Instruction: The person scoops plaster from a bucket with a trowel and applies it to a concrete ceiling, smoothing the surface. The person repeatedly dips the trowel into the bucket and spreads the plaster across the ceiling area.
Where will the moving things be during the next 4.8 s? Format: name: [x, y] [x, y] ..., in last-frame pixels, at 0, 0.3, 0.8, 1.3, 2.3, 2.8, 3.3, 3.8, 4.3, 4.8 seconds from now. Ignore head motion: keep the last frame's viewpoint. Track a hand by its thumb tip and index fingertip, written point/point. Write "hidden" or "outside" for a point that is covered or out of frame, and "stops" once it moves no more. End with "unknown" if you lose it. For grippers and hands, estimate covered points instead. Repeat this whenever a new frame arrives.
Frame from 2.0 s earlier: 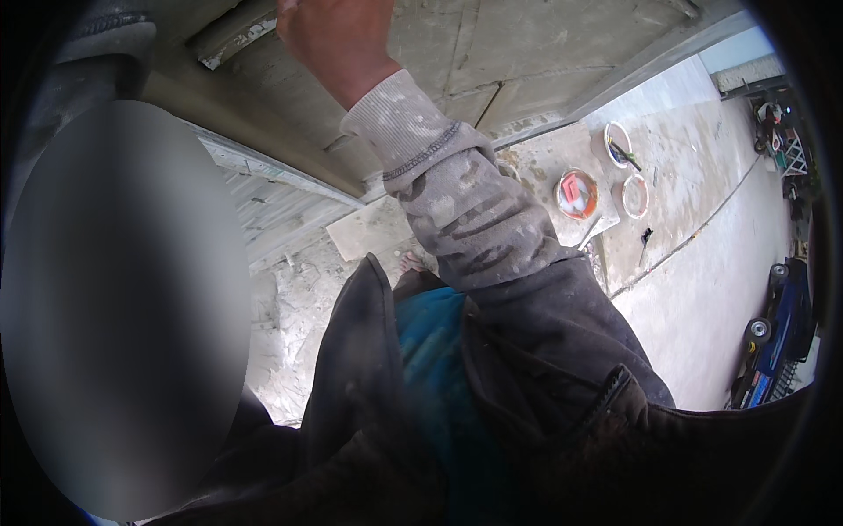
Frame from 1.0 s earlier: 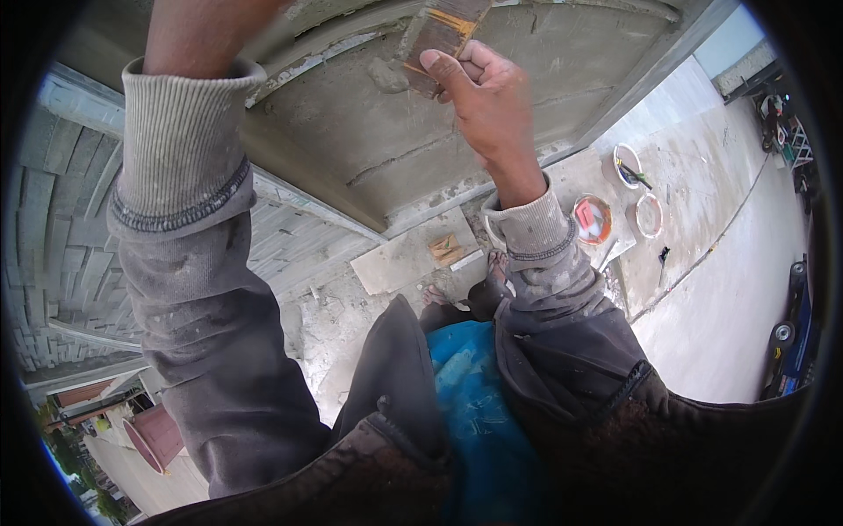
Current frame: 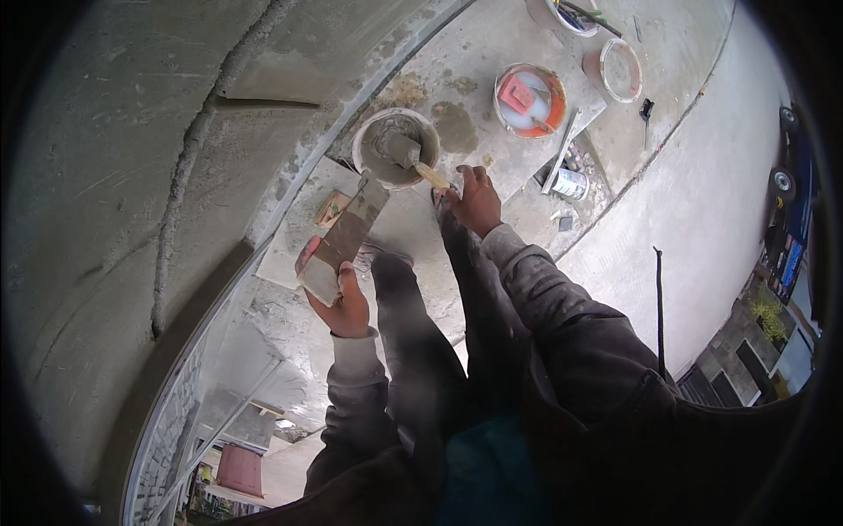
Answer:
steel trowel with wooden handle: [414, 159] [410, 145] [413, 152] [433, 160] [467, 176] [518, 209] [238, 320] [89, 420] [73, 417] [41, 365]
flat rectangular profile scraper: [342, 239] [389, 180] [383, 167] [360, 159] [339, 157] [364, 150] hidden hidden hidden hidden
left hand: [342, 259]/[315, 236] [383, 199]/[392, 174] [379, 207]/[397, 194] [364, 163]/[353, 158] [356, 159]/[338, 151] [366, 185]/[340, 177] [321, 298]/[310, 286] [298, 331]/[294, 325] [317, 338]/[316, 333] [319, 335]/[318, 329]
right hand: [442, 190]/[458, 163] [423, 173]/[435, 159] [430, 177]/[440, 169] [452, 180]/[462, 175] [472, 213]/[469, 206] [520, 243]/[528, 240] [418, 403]/[399, 331] [123, 485]/[104, 439] [93, 468]/[77, 428] [69, 436]/[45, 386]

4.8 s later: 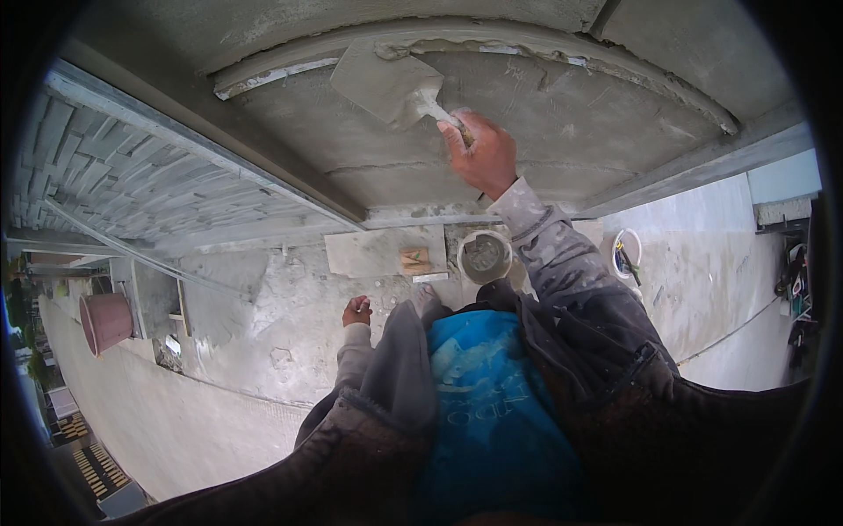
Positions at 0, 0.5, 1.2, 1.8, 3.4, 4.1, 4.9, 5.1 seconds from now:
steel trowel with wooden handle: [402, 91] [483, 90] [544, 100] [513, 244] [563, 136] [621, 113] [692, 147] [688, 139]
left hand: [367, 298]/[365, 296] [377, 298]/[375, 298] [377, 306]/[374, 305] [357, 332]/[355, 330] [372, 298]/[371, 298] [400, 305]/[397, 305] [412, 300]/[409, 299] [409, 309]/[406, 307]
right hand: [442, 128]/[452, 116] [524, 132]/[531, 122] [565, 146]/[574, 140] [533, 262]/[528, 269] [585, 170]/[581, 165] [643, 150]/[643, 146] [689, 175]/[684, 175] [684, 157]/[682, 158]

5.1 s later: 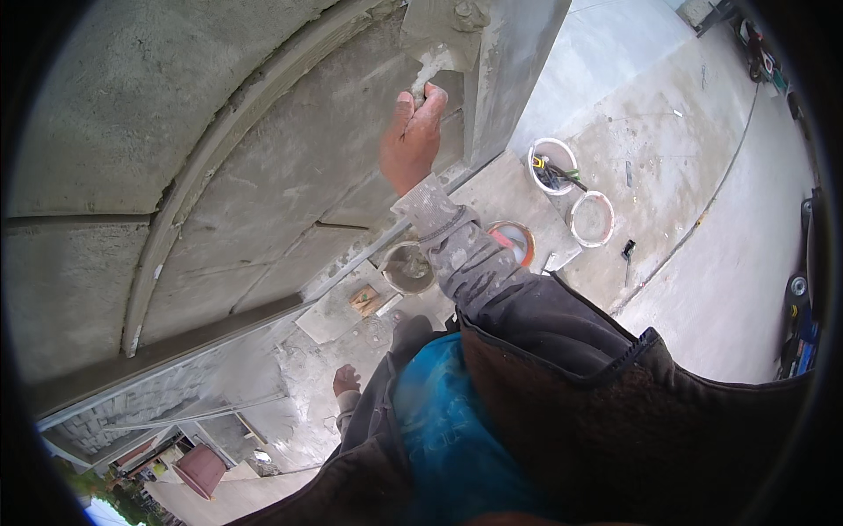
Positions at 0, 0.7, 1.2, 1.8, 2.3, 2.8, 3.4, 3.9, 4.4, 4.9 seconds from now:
steel trowel with wooden handle: [437, 42] [382, 214] [421, 272] [432, 282] [416, 284] stops
flat rectangular profile scraper: hidden hidden [384, 263] [379, 287] [430, 270] [498, 252] [490, 254] [487, 251] [497, 264] [494, 265]
left hand: [348, 367]/[348, 365] [332, 369]/[332, 366] [381, 334]/[376, 330] [379, 289]/[371, 290] [406, 283]/[401, 278] [491, 253]/[484, 250] [485, 251]/[479, 252] [485, 250]/[479, 252] [481, 275]/[491, 268] [477, 280]/[490, 274]
right hand: [404, 96]/[423, 87] [377, 271]/[379, 253] [425, 298]/[432, 289] [428, 303]/[434, 302] [497, 279]/[510, 282] [530, 262]/[534, 263] [522, 268]/[524, 267] stops

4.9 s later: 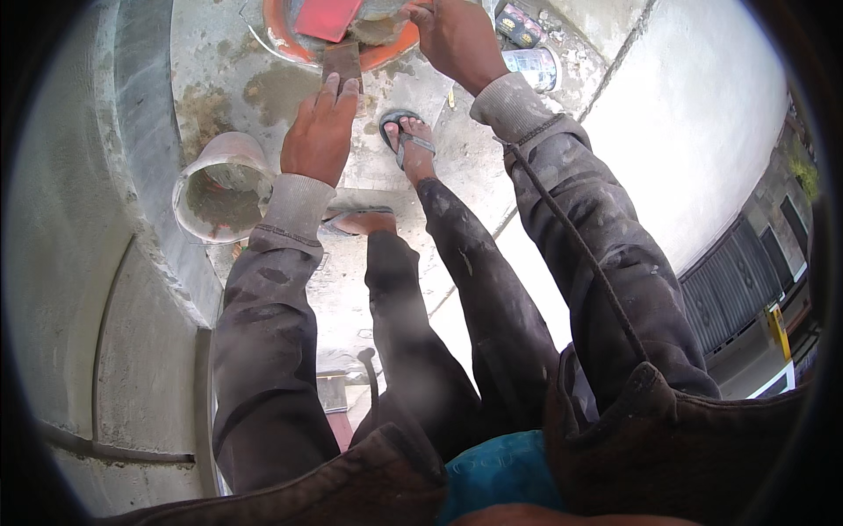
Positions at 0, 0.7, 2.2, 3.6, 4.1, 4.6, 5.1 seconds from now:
steel trowel with wooden handle: [258, 208] [258, 208] [249, 158] [242, 320] outside outside outside
pale bucket of grey plaster: [224, 191] [224, 191] [253, 193] [205, 335] outside outside outside
flat rectangular profile scraper: [342, 60] [344, 64] [375, 29] stops
small paintbrush: [385, 26] outside outside outside hidden hidden hidden
left hand: [335, 119]/[352, 83] [358, 109]/[314, 74] [268, 207]/[260, 204] [248, 345]/[239, 329] [285, 524]/[263, 505] outside outside
right hand: [417, 10]/outside [413, 7]/outside [278, 173]/[283, 153] [315, 323]/[282, 312] outside outside unknown

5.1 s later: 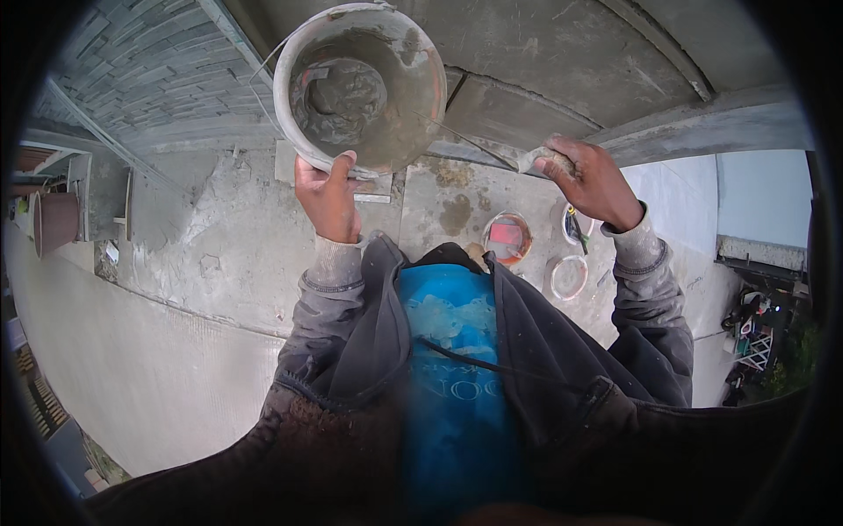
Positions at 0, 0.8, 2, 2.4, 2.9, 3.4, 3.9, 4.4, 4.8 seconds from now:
steel trowel with wooden handle: [507, 155] [415, 82] outside [354, 31] [326, 92] [325, 42] [282, 12] outside outside
pale bucket of grey plaster: [360, 91] [371, 68] [265, 94] [264, 80] [276, 64] [264, 49] [254, 57] [264, 80] [266, 76]
left hand: [350, 154]/[329, 137] [396, 133]/[365, 124] [260, 149]/[245, 141] [260, 137]/[245, 128] [295, 130]/[269, 119] [270, 103]/[248, 101] [255, 110]/[237, 107] [263, 130]/[249, 127] [260, 129]/[245, 123]
right hand: [544, 166]/[548, 153] [457, 69]/[459, 54] outside [399, 4]/outside [361, 72]/[370, 60] [384, 33]/[385, 13] outside outside outside

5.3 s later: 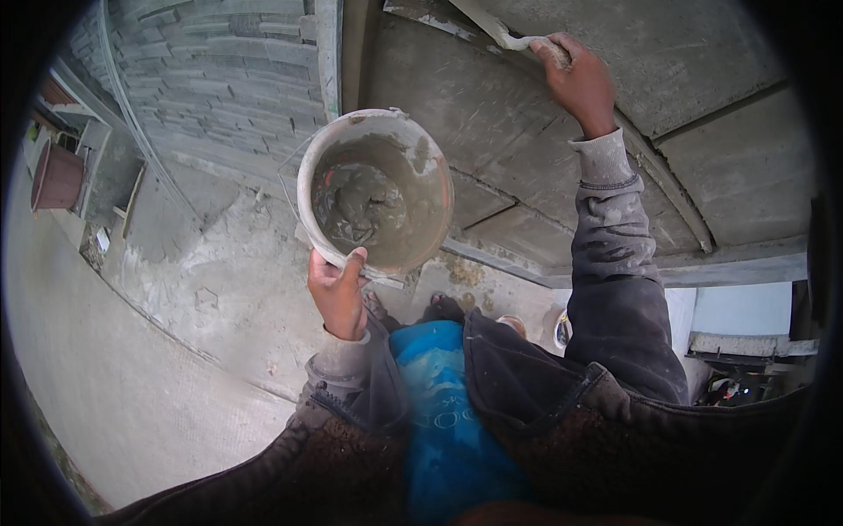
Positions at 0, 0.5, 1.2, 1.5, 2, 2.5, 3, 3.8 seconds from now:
steel trowel with wooden handle: [498, 30] [478, 75] [470, 202] [435, 218] [491, 199] [571, 218] [646, 141] [612, 104]
pale bucket of grey plaster: [374, 193] [377, 194] [389, 184] [403, 176] [448, 173] [501, 204] [497, 230] [476, 228]
left hand: [361, 250]/[342, 231] [364, 252]/[346, 235] [375, 246]/[355, 227] [400, 251]/[377, 230] [426, 236]/[401, 211] [486, 264]/[460, 243] [487, 289]/[462, 271] [461, 286]/[438, 269]
right hand: [536, 46]/[547, 41] [540, 58]/[528, 51] [523, 196]/[527, 183] [472, 222]/[482, 209] [535, 222]/[543, 208] [612, 233]/[617, 217] [668, 156]/[657, 151] [638, 128]/[646, 118]

